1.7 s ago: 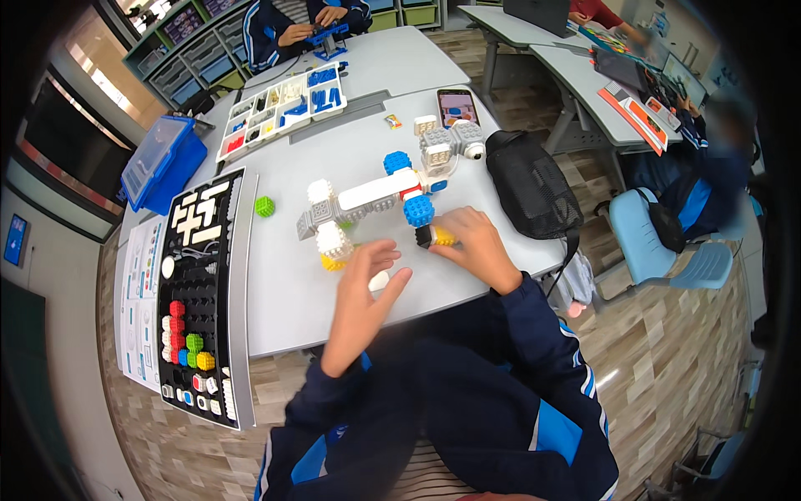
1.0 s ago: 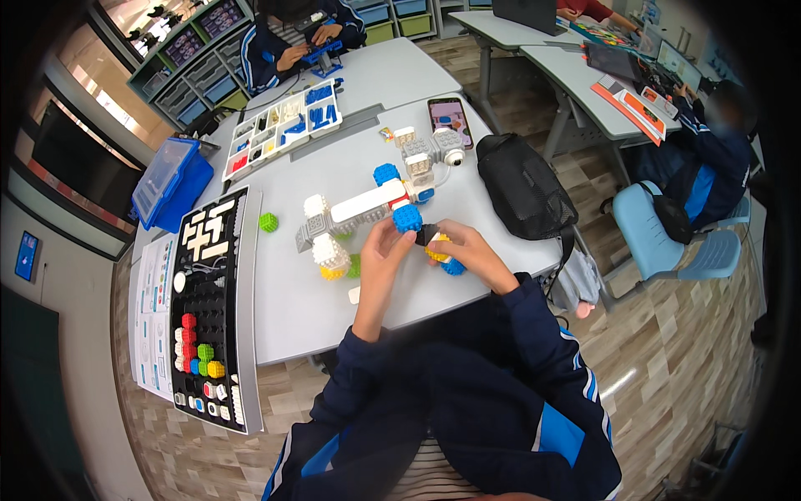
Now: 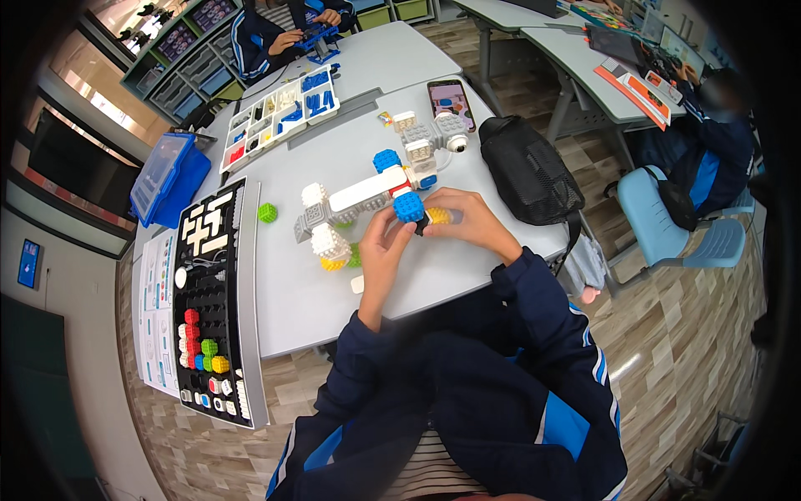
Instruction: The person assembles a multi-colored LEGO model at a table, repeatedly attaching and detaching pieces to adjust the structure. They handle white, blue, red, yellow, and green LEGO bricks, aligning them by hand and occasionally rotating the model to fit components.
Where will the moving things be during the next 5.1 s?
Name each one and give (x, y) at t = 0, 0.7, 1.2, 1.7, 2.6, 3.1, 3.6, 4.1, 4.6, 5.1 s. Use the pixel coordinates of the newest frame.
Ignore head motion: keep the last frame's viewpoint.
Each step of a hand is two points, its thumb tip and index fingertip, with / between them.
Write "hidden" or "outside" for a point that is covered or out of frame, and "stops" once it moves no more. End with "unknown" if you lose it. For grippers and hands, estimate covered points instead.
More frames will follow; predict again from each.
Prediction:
multi-colored block animal model: (372, 198) (373, 200) (376, 208) (375, 210) (349, 210) (337, 211) (329, 214) (324, 228) (322, 229) (327, 225)
black, yellow and blue block leg: (438, 217) (437, 216) (440, 225) (435, 238) (419, 245) (403, 235) (399, 239) stops
long white plate: (367, 189) (369, 190) (369, 196) (369, 199) (345, 198) (335, 198) (327, 199) (322, 212) stops
left hand: (411, 226)/(403, 205) (416, 228)/(405, 207) (426, 239)/(417, 215) (422, 244)/(415, 220) (401, 237)/(391, 219) (380, 230)/(374, 208) stops
right hand: (426, 235)/(424, 211) (424, 234)/(424, 210) (427, 240)/(430, 217) (435, 248)/(435, 204) (397, 238)/(383, 200) (376, 235)/(372, 199) (373, 222)/(373, 193) (373, 229)/(371, 200) (369, 230)/(369, 201) (371, 238)/(375, 207)

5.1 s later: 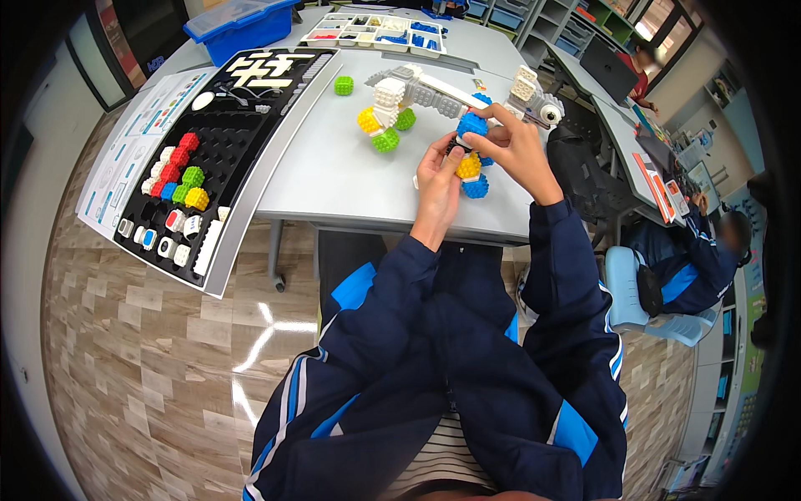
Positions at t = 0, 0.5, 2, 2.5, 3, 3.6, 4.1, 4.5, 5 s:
multi-colored block animal model: (443, 103) (447, 105) (457, 111) (474, 118) (461, 119) (450, 115) (449, 118) (468, 123) (474, 123)
black, yellow and blue block leg: (468, 167) (473, 165) (484, 167) (504, 160) (509, 161) (515, 162) (515, 162) (510, 161) (508, 161)
long white plate: (451, 91) (455, 94) (464, 102) (483, 107) (462, 103) (458, 101) (454, 105) (478, 107) (484, 109)
left hand: (458, 146)/(456, 133) (466, 148)/(460, 133) (469, 154)/(494, 127) (465, 127)/(468, 99) (462, 90)/(451, 93) (462, 94)/(448, 99) (459, 96)/(448, 101) (452, 95)/(443, 92) (471, 109)/(459, 101)
right hand: (468, 139)/(477, 121) (473, 136)/(480, 119) (477, 166)/(494, 126) (499, 165)/(517, 121) (474, 149)/(480, 111) (461, 122)/(461, 110) (463, 125)/(463, 108) (498, 118)/(503, 91) (508, 100)/(501, 89)

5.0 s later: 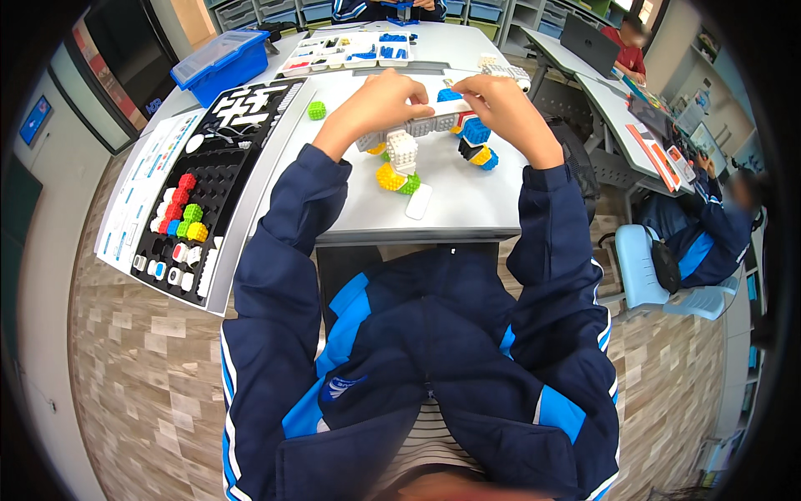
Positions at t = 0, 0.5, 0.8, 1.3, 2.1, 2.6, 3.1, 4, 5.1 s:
multi-colored block animal model: (437, 124) (430, 127) (424, 126) (424, 121) (434, 124) (433, 119) (433, 119) (432, 132) (446, 146)
black, yellow and blue block leg: (481, 155) (480, 160) (484, 157) (490, 153) (483, 155) (480, 154) (478, 154) hidden (470, 128)
long white plate: (444, 108) (421, 112) hidden hidden (445, 108) (440, 106) (439, 105) (443, 115) (444, 146)
short white plate: (419, 202) (419, 202) (419, 202) (419, 202) (419, 202) (415, 201) (431, 188) (452, 128) (454, 154)
left hand: (430, 111)/(419, 105) (369, 161)/(374, 169) (383, 136)/(412, 145) (388, 128)/(406, 126) (388, 128)/(407, 125) (379, 125)/(400, 127) (395, 93)/(383, 80) (446, 118)/(418, 128) (450, 133)/(454, 149)
right hand: (464, 95)/(455, 85) (425, 139)/(412, 103) (429, 140)/(413, 103) (429, 131)/(418, 104) (439, 117)/(435, 84) (414, 213)/(414, 188) (438, 196)/(437, 176) (446, 134)/(447, 135) (450, 157)/(451, 168)

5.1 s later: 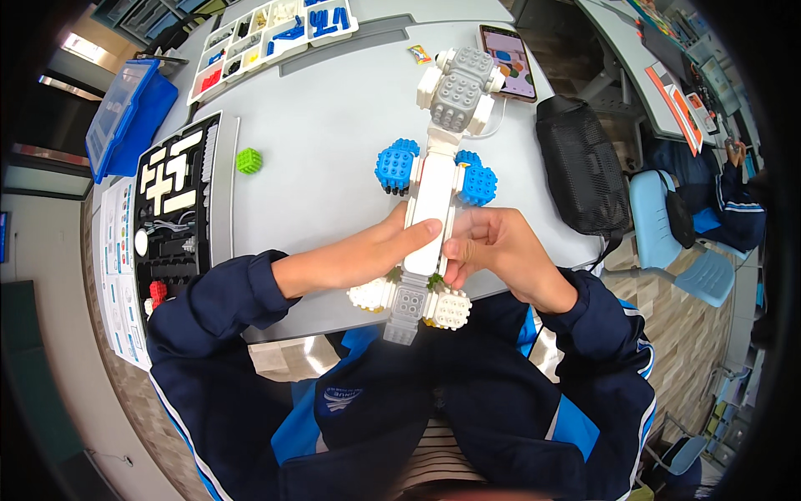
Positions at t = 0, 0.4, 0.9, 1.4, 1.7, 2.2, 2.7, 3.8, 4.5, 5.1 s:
multi-colored block animal model: (433, 203) (432, 203) (436, 212) (435, 212) (435, 210) (430, 207) (433, 208) (436, 215) (444, 220) (446, 221)
black, yellow and blue block leg: (464, 163) (465, 163) (469, 171) (467, 167) (467, 167) (464, 169) (470, 174) (472, 177) (481, 186) (483, 186)
long white plate: (431, 213) (430, 213) (432, 221) (431, 219) (431, 219) (428, 217) (429, 219) (429, 225) (434, 229) (437, 230)
short white plate: (448, 240) (446, 241) (446, 246) (448, 243) (448, 244) (445, 245) (445, 251) stops
left hand: (440, 222)/(445, 203) (438, 218)/(439, 195) (439, 250)/(448, 245) (442, 249)/(452, 239) (444, 246)/(450, 238) (448, 215)/(459, 225) (450, 219)/(455, 218) (445, 221)/(452, 216) (440, 233)/(444, 220) (422, 266)/(428, 257)
right hand: (442, 246)/(444, 248) (445, 251)/(441, 249) (436, 286)/(439, 286) (433, 281)/(439, 286) (438, 276)/(439, 282) (440, 236)/(448, 265) (445, 236)/(446, 266) (440, 271)/(444, 277) (434, 289)/(438, 282) (438, 298)/(432, 293)

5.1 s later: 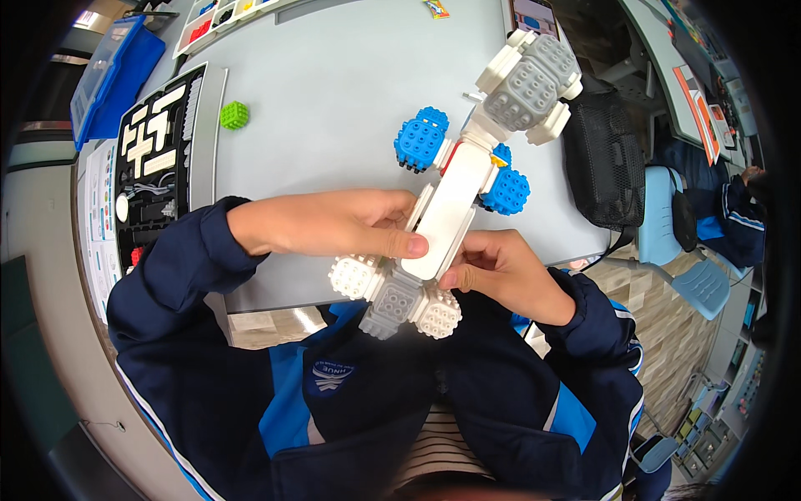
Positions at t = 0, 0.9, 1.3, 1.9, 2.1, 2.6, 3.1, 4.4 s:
multi-colored block animal model: (456, 195) (446, 207) (449, 207) (449, 207) (449, 207) (448, 199) (443, 200) (439, 188)
black, yellow and blue block leg: (498, 159) (504, 163) (500, 167) (500, 167) (500, 167) (495, 186) hidden hidden
long white plate: (448, 210) (471, 225) (469, 275) (489, 240) (510, 234) (500, 235) hidden hidden
short white plate: (458, 242) (493, 246) (519, 220) (521, 212) stops
left hand: (425, 248)/(430, 233) (417, 233)/(416, 224) (399, 241)/(391, 191) (358, 351)/(335, 306) (403, 343)/(361, 300) (412, 313)/(382, 288) (431, 309)/(393, 287) (433, 315)/(382, 276)
right hand: (439, 282)/(432, 274) (492, 283)/(490, 264) (510, 231)/(528, 226) (487, 280)/(494, 238) (535, 237)/(549, 192) (514, 243)/(518, 207) (446, 229)/(409, 209) (438, 220)/(391, 198)

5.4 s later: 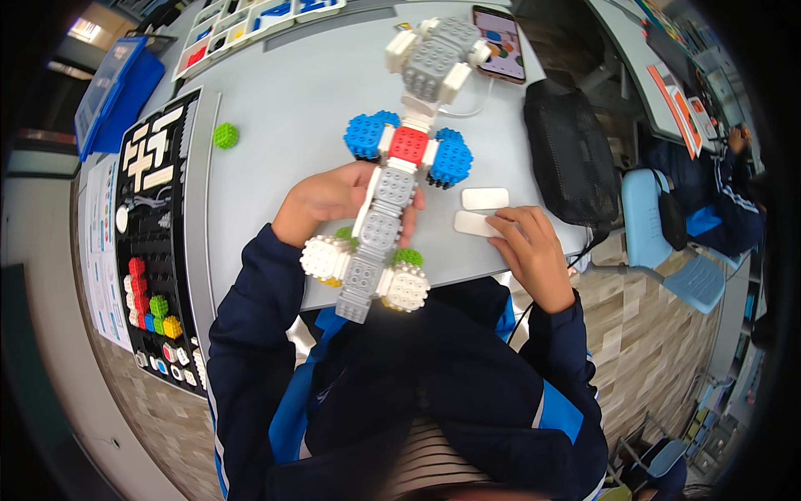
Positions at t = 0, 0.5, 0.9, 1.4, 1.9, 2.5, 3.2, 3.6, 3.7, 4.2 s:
multi-colored block animal model: (396, 188) (376, 187) (373, 192) (372, 196) (374, 196) (378, 205) (384, 201) (408, 190) (413, 190) (432, 182)
black, yellow and blue block leg: hidden (406, 123) (404, 124) (409, 127) (412, 128) (413, 134) (412, 130) (434, 162) (440, 165) hidden
long white plate: (479, 224) (497, 232) (497, 232) (497, 232) hidden hidden hidden hidden hidden hidden
short white plate: (484, 198) (484, 196) (457, 210) (410, 193) (406, 195) (397, 199) (392, 195) (376, 198) (369, 205) (359, 213)
left hand: (363, 184)/(424, 201) (350, 200)/(410, 187) (369, 201)/(384, 194) (383, 202)/(396, 201) (388, 201)/(403, 199) (391, 244)/(399, 221) (399, 241)/(406, 217) (402, 236)/(408, 233) (402, 242)/(410, 239) (404, 246)/(416, 237)
right hand: (499, 242)/(496, 221) (502, 224)/(502, 197) (462, 231)/(459, 210) (404, 200)/(400, 211) (403, 203)/(403, 213) (408, 239)/(402, 232) (408, 241)/(406, 233) (422, 236)/(417, 234) stops

